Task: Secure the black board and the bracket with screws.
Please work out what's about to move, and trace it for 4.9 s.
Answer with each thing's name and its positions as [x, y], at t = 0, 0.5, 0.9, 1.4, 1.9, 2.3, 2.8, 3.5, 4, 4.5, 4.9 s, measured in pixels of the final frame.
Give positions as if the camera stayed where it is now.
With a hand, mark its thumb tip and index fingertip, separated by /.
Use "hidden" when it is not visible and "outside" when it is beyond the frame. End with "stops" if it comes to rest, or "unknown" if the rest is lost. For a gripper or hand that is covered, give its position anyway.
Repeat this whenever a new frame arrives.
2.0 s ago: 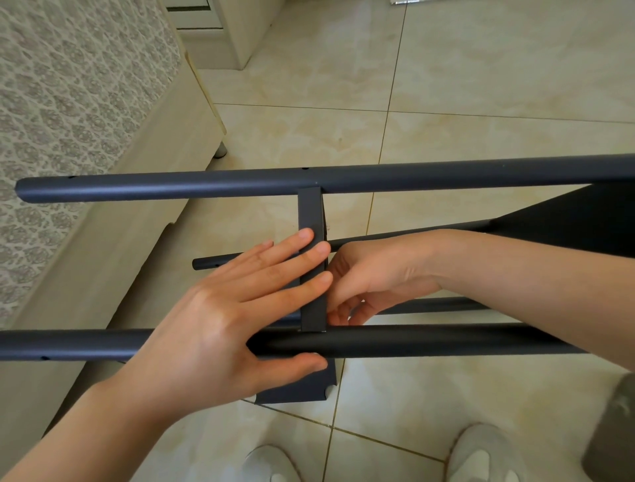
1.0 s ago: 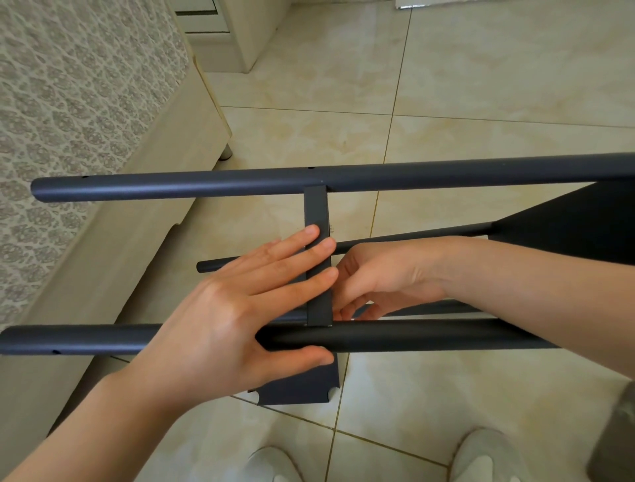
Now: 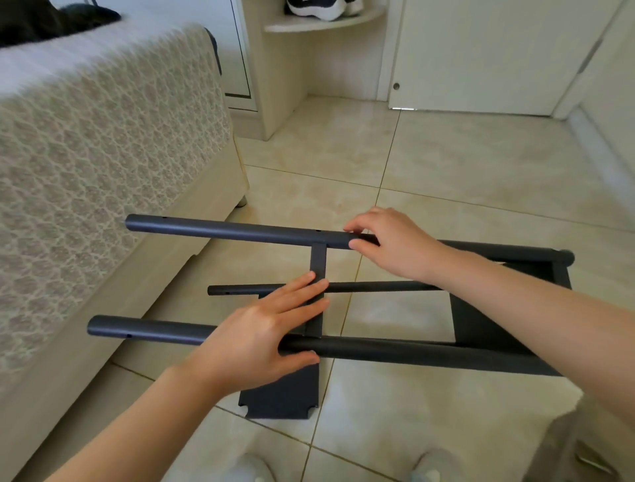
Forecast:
black shelf rack with four poles: [317, 293] [314, 294] [314, 295] [316, 267] [350, 199] [432, 203] [473, 248] [455, 279] [444, 279] [443, 275] [443, 266]
left hand: [319, 354]/[330, 295] [264, 363]/[268, 367] [252, 335]/[256, 329] [242, 279]/[245, 262] [297, 145]/[284, 110] [390, 131]/[379, 64] [414, 229]/[427, 165] [373, 300]/[386, 243] [359, 309]/[352, 269] [471, 397]/[478, 409] [515, 387]/[472, 292]
right hand: [350, 239]/[343, 228] [349, 244]/[341, 235] [350, 245]/[337, 229] [375, 210]/[362, 196] [451, 183]/[445, 149] [511, 263]/[524, 220] [527, 342]/[549, 319] [515, 368]/[512, 339] [502, 371]/[497, 349] [526, 371]/[519, 343] [543, 362]/[521, 332]

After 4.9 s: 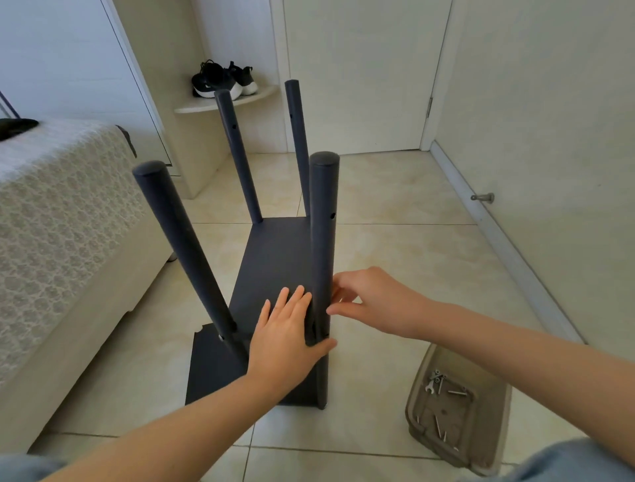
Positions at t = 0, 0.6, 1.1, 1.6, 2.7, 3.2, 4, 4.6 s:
black shelf rack with four poles: [278, 268] [276, 262] [284, 271] [277, 271] [271, 268] [278, 261] [296, 268] [298, 274]
left hand: [337, 332]/[311, 282] [331, 334]/[312, 304] [320, 336]/[308, 295] [320, 333]/[307, 294] [321, 336]/[313, 289] [303, 340]/[321, 287] [344, 344]/[338, 292] [349, 336]/[332, 299]
right hand: [324, 306]/[319, 295] [328, 242]/[330, 242] [313, 209]/[311, 194] [318, 209]/[316, 204] [331, 273]/[323, 264] [307, 308]/[299, 284] [342, 298]/[340, 275] [428, 363]/[425, 358]

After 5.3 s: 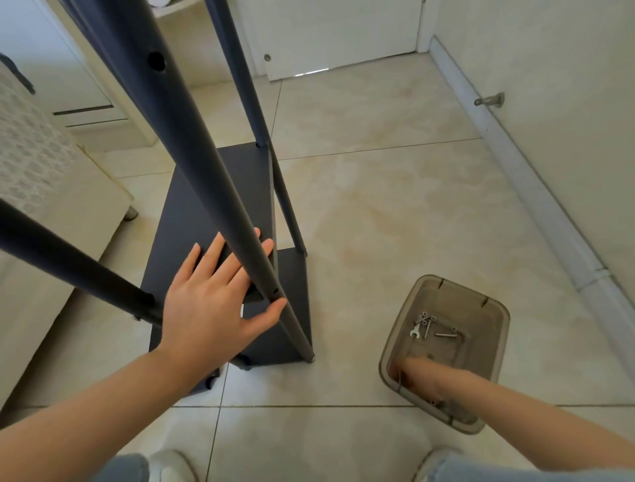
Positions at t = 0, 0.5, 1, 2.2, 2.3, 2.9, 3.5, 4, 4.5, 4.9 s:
black shelf rack with four poles: [218, 214] [217, 214] [200, 220] [205, 225] [204, 225] [208, 224] [205, 225] [197, 228] [195, 228] [186, 229]
long silver screw: hidden hidden [400, 311] [284, 306] [284, 307] [288, 301] [287, 307] [284, 305] [272, 304] [272, 303]
left hand: [284, 296]/[266, 239] [285, 295]/[267, 242] [284, 294]/[263, 232] [259, 284]/[260, 300] [262, 285]/[264, 297] [261, 285]/[270, 286] [256, 290]/[265, 288] [251, 292]/[259, 290] [248, 296]/[268, 293] [247, 293]/[257, 299]
right hand: [407, 380]/[397, 375] [414, 369]/[406, 369] [409, 314]/[404, 316] [285, 320]/[285, 311] [289, 319]/[286, 311] [300, 305]/[292, 300] [295, 326]/[292, 313] [292, 322]/[290, 308] [275, 311]/[268, 304] [275, 311]/[269, 303]

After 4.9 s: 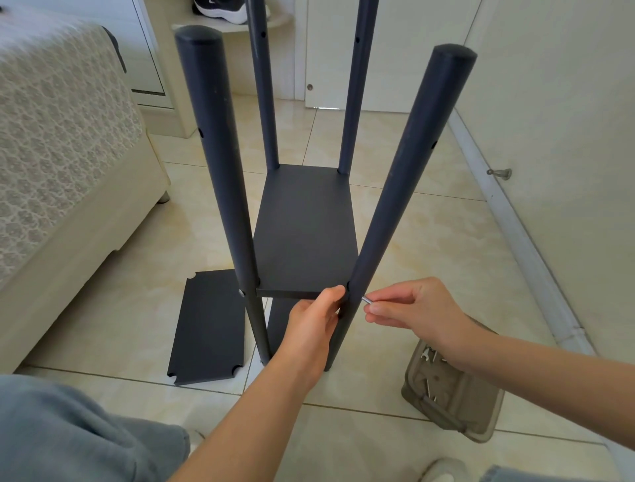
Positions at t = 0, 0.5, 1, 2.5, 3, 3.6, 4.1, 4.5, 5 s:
left hand: [344, 289]/[357, 295] [342, 286]/[354, 291] [341, 284]/[354, 290] [336, 281]/[345, 286] [334, 281]/[340, 288] [338, 285]/[345, 292] [343, 284]/[346, 295] [332, 303]/[329, 288] [320, 306]/[332, 272]
right hand: [369, 307]/[365, 299] [367, 308]/[364, 301] [362, 304]/[366, 300] [359, 292]/[358, 272] [356, 295]/[352, 278] [354, 297]/[345, 279] [354, 295]/[351, 274] stops

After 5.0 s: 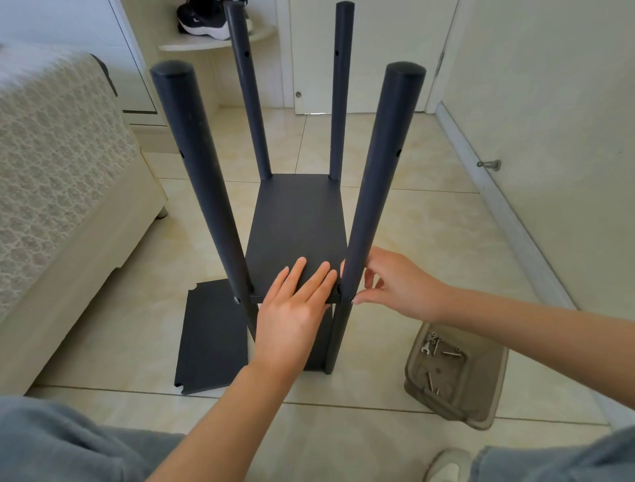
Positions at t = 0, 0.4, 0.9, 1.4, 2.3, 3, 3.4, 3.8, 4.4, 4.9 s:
small silver nut: hidden hidden hidden hidden hidden hidden hidden hidden [389, 322] [397, 341]
translucent gray plastic hardware tub: [456, 369] [456, 369] [456, 369] [456, 369] [456, 369] [447, 356] [437, 350] [411, 336] stops
left hand: [314, 307]/[322, 273] [350, 308]/[325, 276] [346, 303]/[327, 279] [345, 299]/[326, 284] [346, 294]/[329, 278] [347, 298]/[332, 278] [349, 300]/[335, 281] [350, 303]/[338, 287] [358, 299]/[343, 272] [356, 301]/[340, 273]
right hand: [345, 296]/[342, 274] [349, 299]/[347, 279] [385, 303]/[375, 300] [451, 374]/[443, 373] [444, 392]/[435, 388] [404, 357]/[417, 362] [414, 320]/[409, 333] [383, 324]/[386, 334] [393, 328]/[388, 326] [399, 343]/[398, 351]

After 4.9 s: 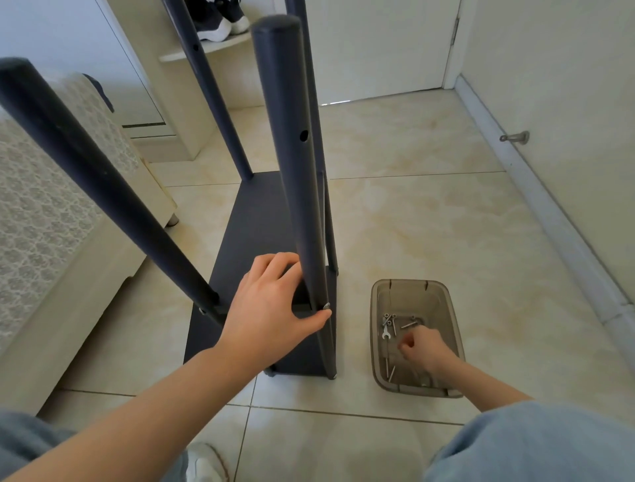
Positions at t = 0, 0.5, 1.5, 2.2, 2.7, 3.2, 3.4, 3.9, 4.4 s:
black shelf rack with four poles: [266, 234] [261, 236] [207, 218] [169, 223] [158, 234] [174, 242] [183, 252] [211, 272] [217, 286]
long silver screw: [326, 306] [324, 303] [259, 260] [199, 257] [184, 268] [194, 280] [198, 289] [222, 312] [224, 338]
small silver nut: [401, 344] [372, 319] hidden hidden hidden hidden hidden hidden hidden
left hand: [330, 307]/[315, 277] [326, 302]/[319, 251] [257, 257]/[252, 216] [200, 257]/[183, 217] [186, 267]/[167, 233] [197, 280]/[179, 245] [202, 288]/[184, 256] [228, 313]/[213, 286] [228, 335]/[217, 313]
right hand: [403, 346]/[402, 356] [379, 319]/[374, 325] [279, 265]/[278, 275] [250, 258]/[250, 261] [239, 261]/[236, 263] [250, 268]/[248, 269] [257, 269]/[257, 272] [271, 285]/[272, 288] [274, 307]/[273, 312]

